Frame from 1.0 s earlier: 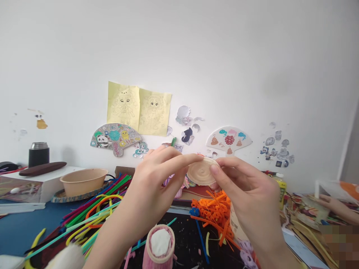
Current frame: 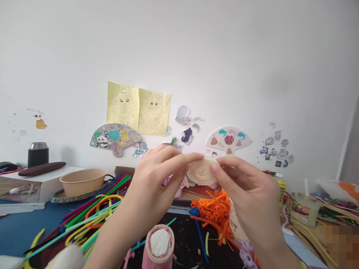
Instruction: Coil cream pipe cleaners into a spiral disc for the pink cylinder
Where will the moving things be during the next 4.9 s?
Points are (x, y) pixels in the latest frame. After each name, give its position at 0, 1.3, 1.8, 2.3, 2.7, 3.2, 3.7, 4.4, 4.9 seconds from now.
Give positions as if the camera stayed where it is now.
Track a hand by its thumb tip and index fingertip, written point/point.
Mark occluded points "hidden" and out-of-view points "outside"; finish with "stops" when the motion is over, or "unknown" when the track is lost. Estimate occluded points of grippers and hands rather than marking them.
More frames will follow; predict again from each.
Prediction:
cream pipe cleaner spiral disc: (203, 171) (201, 163) (202, 162) (202, 164) (201, 165) (201, 165) (200, 166) (200, 178) (198, 182)
left hand: (185, 167)/(204, 158) (193, 164)/(190, 171) (192, 163)/(189, 170) (192, 165)/(190, 172) (192, 166)/(189, 173) (191, 166)/(189, 174) (190, 164)/(187, 173) (192, 173)/(191, 185) (197, 171)/(206, 169)
right hand: (211, 166)/(212, 168) (212, 165)/(218, 149) (211, 165)/(213, 149) (213, 160)/(214, 159) (212, 164)/(217, 164) (212, 162)/(216, 155) (210, 164)/(212, 162) (199, 181)/(196, 175) (196, 177)/(195, 182)

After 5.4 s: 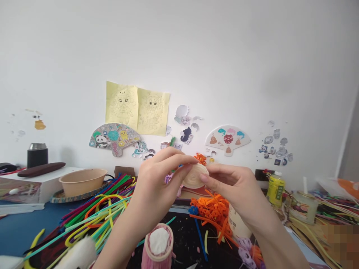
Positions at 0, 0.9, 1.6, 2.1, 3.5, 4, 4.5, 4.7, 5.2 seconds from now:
cream pipe cleaner spiral disc: (195, 176) (194, 180) (195, 181) (195, 181) (195, 171) (196, 170) (195, 172) (194, 168) (193, 174)
left hand: (189, 165)/(198, 165) (195, 171)/(202, 175) (193, 173)/(198, 179) (194, 174)/(199, 181) (187, 160)/(191, 163) (190, 163)/(196, 158) (189, 165)/(191, 162) (186, 163)/(190, 157) (185, 165)/(192, 161)
right hand: (198, 177)/(193, 172) (199, 175)/(199, 179) (200, 177)/(198, 184) (198, 178)/(197, 187) (201, 171)/(199, 170) (201, 167)/(200, 172) (199, 169)/(197, 166) (197, 167)/(196, 163) (202, 168)/(197, 162)

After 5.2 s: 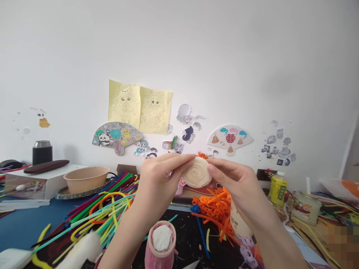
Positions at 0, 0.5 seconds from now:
cream pipe cleaner spiral disc: (197, 172) (195, 179)
right hand: (206, 166)/(200, 160) (199, 173)/(194, 166)

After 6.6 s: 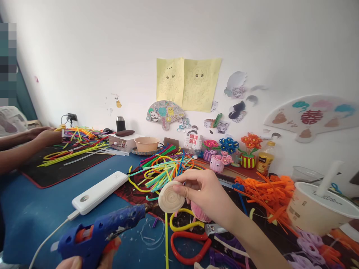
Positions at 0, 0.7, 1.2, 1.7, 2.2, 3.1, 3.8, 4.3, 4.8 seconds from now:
cream pipe cleaner spiral disc: (172, 197) (191, 178) (223, 164) (228, 161) (246, 148) (253, 141) (256, 143) (257, 144) (250, 134)
right hand: (168, 186)/(169, 190) (189, 170)/(190, 173) (224, 156)/(220, 160) (232, 152)/(229, 156) (254, 140)/(249, 143) (259, 136)/(255, 134) (265, 139)/(260, 141) (268, 135)/(266, 133) (252, 137)/(246, 142)

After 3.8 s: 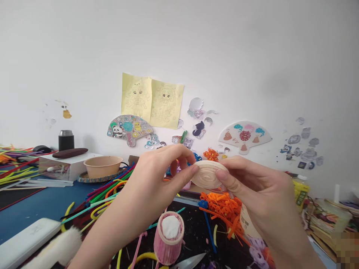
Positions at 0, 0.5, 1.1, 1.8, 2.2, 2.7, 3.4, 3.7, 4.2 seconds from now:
cream pipe cleaner spiral disc: (209, 174) (210, 175) (204, 163) (206, 168) (208, 166) (207, 167) (209, 166) (215, 165) (226, 179)
left hand: (194, 166)/(194, 173) (195, 168)/(195, 179) (193, 158)/(190, 167) (195, 162)/(195, 168) (194, 163)/(196, 168) (195, 162)/(196, 169) (196, 163)/(196, 169) (200, 179)/(208, 177) (226, 218)/(224, 208)
right hand: (215, 170)/(212, 171) (217, 166)/(216, 163) (206, 167)/(202, 171) (207, 165)/(204, 175) (208, 163)/(208, 180) (206, 165)/(205, 177) (209, 164)/(205, 171) (232, 160)/(215, 148) (240, 150)/(216, 149)

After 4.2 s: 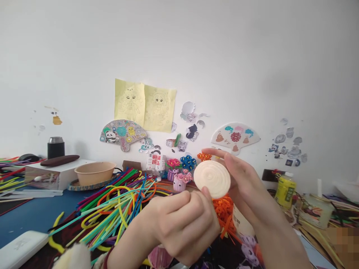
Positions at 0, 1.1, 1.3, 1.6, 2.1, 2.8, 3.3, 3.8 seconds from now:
cream pipe cleaner spiral disc: (212, 179) (193, 160) (197, 162) (196, 162) (194, 164) (193, 165) (199, 160) (197, 161)
left hand: (211, 216)/(211, 207) (185, 161)/(181, 169) (189, 163)/(186, 171) (185, 162)/(185, 171) (186, 166)/(182, 173) (188, 168)/(185, 173) (179, 165)/(184, 159) (181, 160)/(182, 162)
right hand: (222, 152)/(203, 152) (195, 165)/(192, 175) (196, 162)/(194, 171) (195, 164)/(196, 177) (191, 167)/(193, 181) (191, 167)/(193, 182) (197, 163)/(195, 173) (196, 163)/(196, 176)

